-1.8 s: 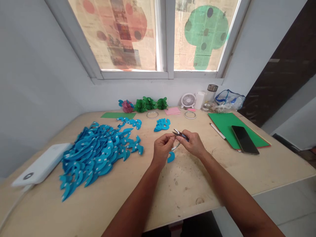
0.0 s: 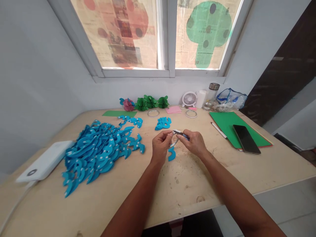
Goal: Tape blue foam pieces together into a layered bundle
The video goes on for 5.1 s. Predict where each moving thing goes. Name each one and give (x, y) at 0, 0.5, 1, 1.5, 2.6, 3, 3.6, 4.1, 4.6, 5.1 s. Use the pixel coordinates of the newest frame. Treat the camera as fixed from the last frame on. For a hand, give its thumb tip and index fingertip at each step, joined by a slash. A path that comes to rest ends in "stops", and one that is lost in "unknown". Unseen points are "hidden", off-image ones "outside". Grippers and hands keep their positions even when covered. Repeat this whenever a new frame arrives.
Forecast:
small thread snips: (181, 134) (193, 127) (199, 124) (185, 133) (175, 142) (183, 137) (187, 137) (190, 140) (194, 144) (194, 144)
thin white tape roll: (174, 140) (176, 135) (183, 131) hidden (186, 135) stops
left hand: (174, 134)/(173, 132) (176, 135)/(176, 131) (193, 136)/(193, 129) (172, 136)/(172, 133) (169, 139)/(171, 139) (166, 137)/(167, 135) (167, 145)/(168, 134) (165, 145)/(167, 133) stops
right hand: (178, 137)/(183, 141) (187, 128)/(191, 133) (191, 126)/(195, 129) (180, 136)/(186, 136) (174, 146)/(178, 142) (181, 139)/(185, 137) (189, 138)/(193, 139) (182, 139)/(182, 141) (173, 146)/(175, 147) (173, 147)/(174, 147)

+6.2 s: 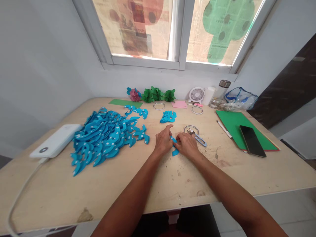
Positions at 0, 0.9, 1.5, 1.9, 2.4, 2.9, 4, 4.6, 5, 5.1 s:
joined curved blue foam pieces: (175, 146) (173, 140) (174, 139) (177, 143) (179, 145) (174, 139) (177, 134) stops
left hand: (169, 141)/(173, 127) (177, 136)/(170, 123) (177, 136)/(172, 124) (180, 142)/(181, 128) (182, 144)/(184, 129) (177, 135)/(168, 122) stops
right hand: (175, 143)/(178, 141) (178, 138)/(179, 141) (181, 133)/(181, 135) (185, 130)/(183, 131) (186, 131)/(185, 133) (183, 131)/(183, 133) (181, 134)/(181, 135) stops

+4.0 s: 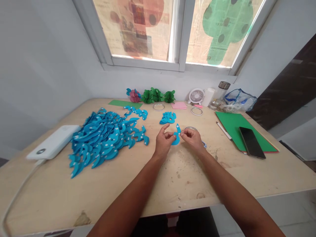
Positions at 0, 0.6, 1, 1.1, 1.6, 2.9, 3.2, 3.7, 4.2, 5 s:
joined curved blue foam pieces: (177, 135) (176, 134) (176, 134) (176, 134) (176, 134) (175, 133) (175, 133) (176, 134) (177, 135) (182, 141)
left hand: (177, 136)/(170, 124) (176, 135)/(167, 125) (177, 135)/(168, 125) (177, 136)/(168, 124) (178, 136)/(169, 124) (175, 137)/(171, 124) (175, 137)/(171, 124) (176, 137)/(171, 124) (177, 135)/(171, 125) (183, 141)/(183, 130)

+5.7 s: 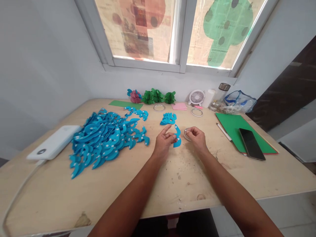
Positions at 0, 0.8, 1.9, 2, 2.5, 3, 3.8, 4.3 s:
joined curved blue foam pieces: (178, 137) (178, 131) stops
left hand: (178, 136)/(171, 125) (176, 134)/(175, 132) (179, 137)/(180, 137) (180, 137)/(180, 137) (180, 137)/(180, 137) (180, 138)/(181, 137) (178, 136)/(179, 137) (177, 136)/(178, 136)
right hand: (186, 132)/(186, 134) (180, 136)/(180, 138) (180, 138)/(180, 140) (180, 138)/(180, 140) (181, 137)/(181, 139) (181, 137)/(181, 139) (181, 137)/(179, 140) (185, 134)/(183, 134)

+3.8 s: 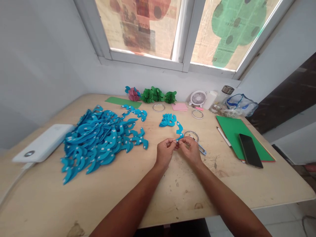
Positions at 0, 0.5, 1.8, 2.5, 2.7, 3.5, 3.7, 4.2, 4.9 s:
joined curved blue foam pieces: (180, 134) (180, 134) (173, 142) (174, 144) (175, 144) (175, 145) (175, 145) (175, 145) (178, 150)
left hand: (178, 142)/(179, 143) (177, 141)/(178, 142) (175, 140)/(173, 134) (176, 142)/(175, 140) (176, 143)/(175, 140) (176, 143)/(175, 140) (176, 142)/(175, 140) (177, 143)/(176, 139) (179, 142)/(178, 139)
right hand: (180, 143)/(178, 145) (185, 140)/(183, 139) (179, 142)/(181, 150) (196, 138)/(192, 136) (195, 138)/(192, 137) (193, 138)/(192, 139) (194, 137)/(193, 139) (192, 136)/(191, 136) (181, 143)/(179, 143)

